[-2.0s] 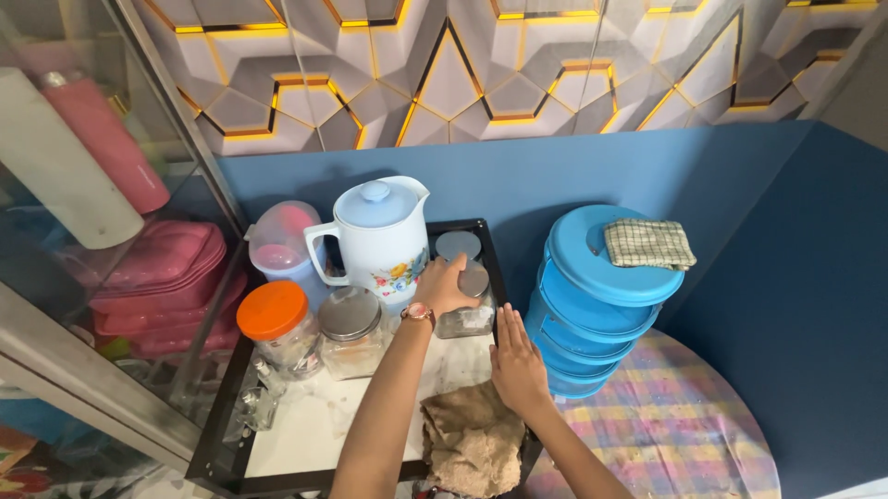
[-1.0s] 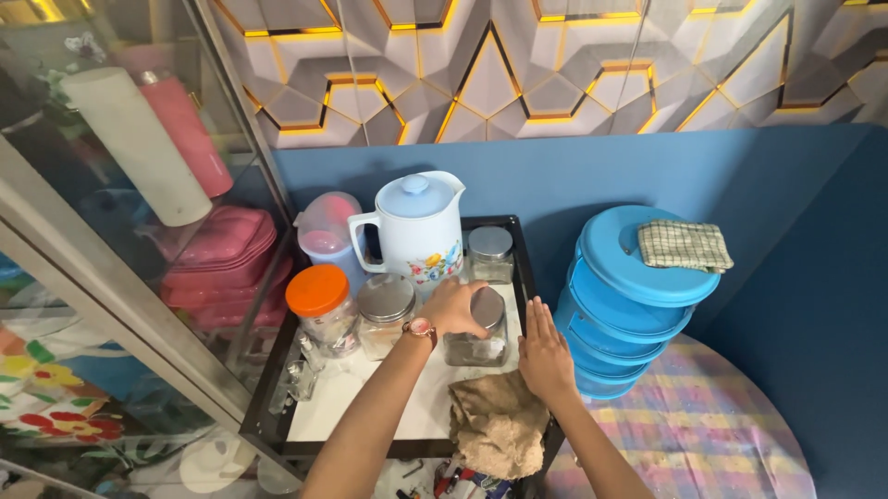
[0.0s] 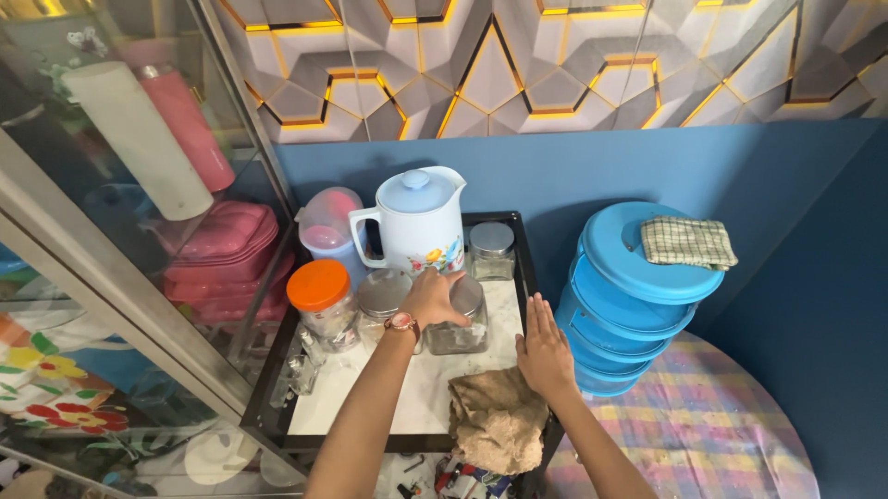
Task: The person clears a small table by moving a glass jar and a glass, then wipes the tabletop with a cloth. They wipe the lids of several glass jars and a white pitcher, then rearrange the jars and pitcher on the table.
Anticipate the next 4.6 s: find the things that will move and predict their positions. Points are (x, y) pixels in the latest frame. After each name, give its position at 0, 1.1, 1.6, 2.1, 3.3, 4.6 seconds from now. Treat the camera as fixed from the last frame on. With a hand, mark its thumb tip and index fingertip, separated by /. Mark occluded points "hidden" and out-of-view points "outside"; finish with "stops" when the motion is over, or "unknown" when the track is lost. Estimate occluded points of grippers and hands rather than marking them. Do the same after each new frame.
square glass jar with silver lid: (491, 251) (491, 251) (493, 244) (493, 249) (495, 245) (407, 364)
left hand: (466, 327)/(462, 272) (493, 260)/(489, 247) (511, 251)/(481, 219) (512, 262)/(484, 219) (496, 264)/(499, 221) (412, 382)/(422, 319)

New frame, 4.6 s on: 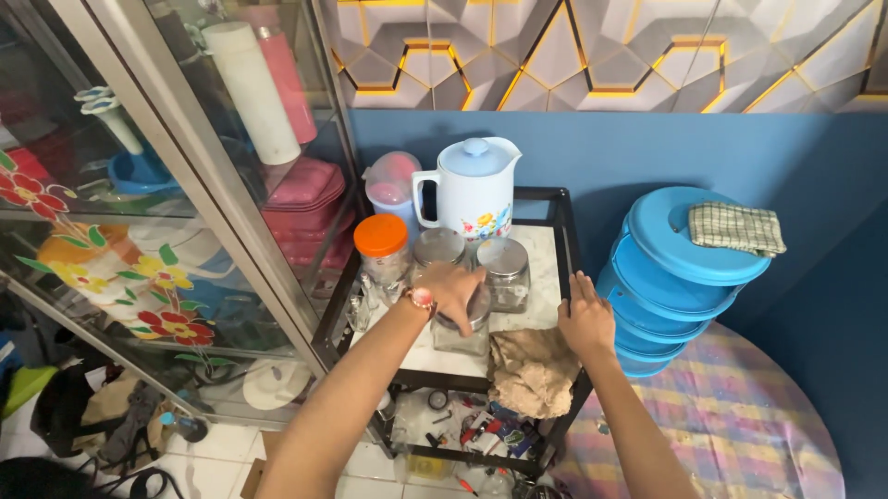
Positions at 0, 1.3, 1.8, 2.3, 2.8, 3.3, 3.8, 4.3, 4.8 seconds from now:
square glass jar with silver lid: (462, 317) (469, 328) (477, 325) stops
left hand: (463, 336)/(475, 282) (464, 352)/(486, 291) (490, 321)/(469, 290) (484, 336)/(470, 298) (509, 320)/(470, 308) (475, 339)/(502, 304) (491, 331)/(475, 306) (491, 342)/(489, 277) (495, 324)/(472, 308)
right hand: (565, 301)/(575, 276) (568, 300)/(577, 277) (476, 363)/(503, 315) (477, 357)/(500, 317) (479, 353)/(501, 330) (479, 352)/(500, 326) (481, 353)/(497, 330) (481, 352)/(502, 335) (481, 354)/(502, 340)

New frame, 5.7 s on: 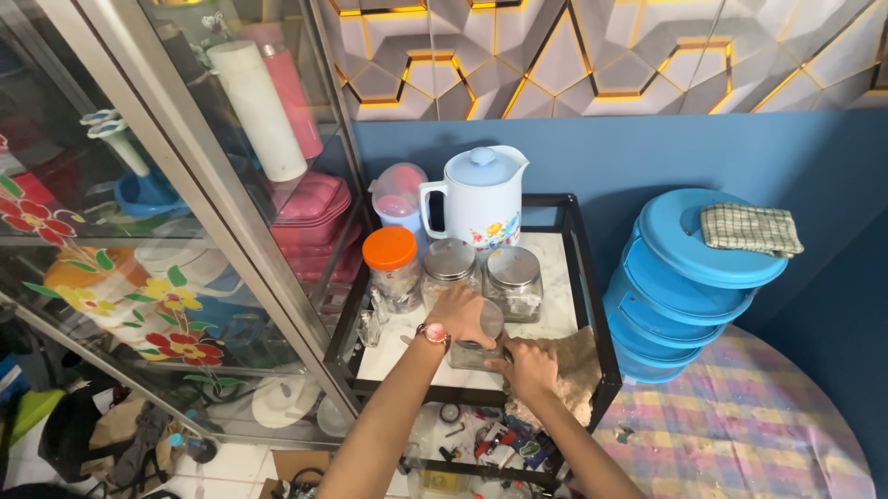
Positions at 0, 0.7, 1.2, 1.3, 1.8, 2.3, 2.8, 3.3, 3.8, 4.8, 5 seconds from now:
square glass jar with silver lid and whitish contents: (513, 283) (513, 283) (513, 283) (520, 282) (520, 286) (518, 282) (519, 274) (528, 272) (510, 264) stops
left hand: (489, 347)/(472, 315) (487, 352)/(463, 318) (524, 261)/(506, 255) (529, 260)/(506, 256) (536, 271)/(508, 260) (533, 282)/(509, 261) (540, 265)/(503, 245) (540, 271)/(508, 241) (518, 256)/(489, 230) (480, 266)/(453, 241) (475, 271)/(453, 241)
right hand: (485, 364)/(506, 348) (489, 358)/(503, 334) (542, 291)/(552, 271) (535, 288)/(547, 268) (528, 294)/(540, 277) (529, 293)/(538, 271) (535, 298)/(538, 286) (531, 295)/(536, 280) (529, 297)/(541, 272) (475, 295)/(484, 271) (473, 296)/(481, 274)

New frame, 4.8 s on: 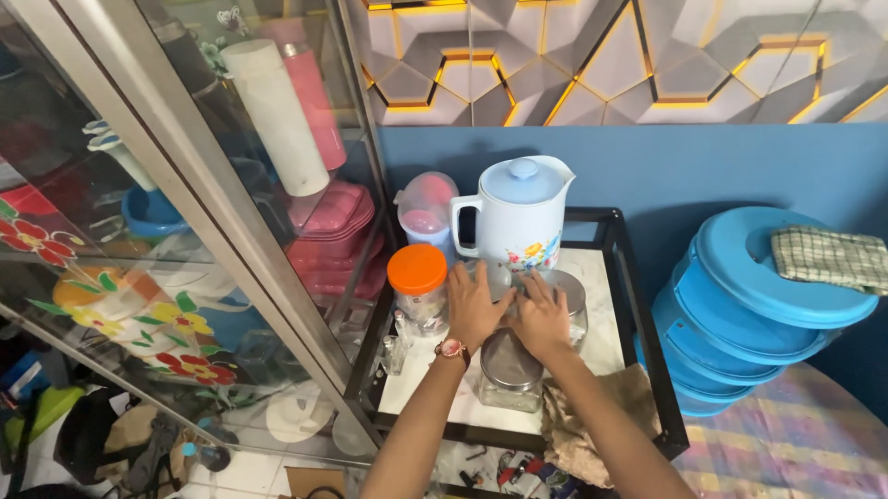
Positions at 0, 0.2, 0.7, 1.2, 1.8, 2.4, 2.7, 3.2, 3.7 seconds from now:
glass jar with silver lid and beige contents: (484, 295) (482, 294) (483, 300) (481, 300) (484, 299) (485, 299) (481, 298) (464, 293) (464, 293)
left hand: (511, 292)/(481, 262) (506, 296)/(481, 261) (518, 288)/(478, 265) (496, 302)/(473, 272) (501, 299)/(478, 276) (500, 303)/(477, 280) (510, 303)/(475, 273) (507, 290)/(468, 255) (500, 318)/(488, 288)
right hand: (504, 321)/(514, 294) (502, 323)/(511, 297) (495, 326)/(512, 298) (492, 326)/(508, 296) (493, 325)/(509, 297) (497, 323)/(509, 291) (496, 321)/(513, 298) (506, 318)/(515, 282) (538, 331)/(545, 300)

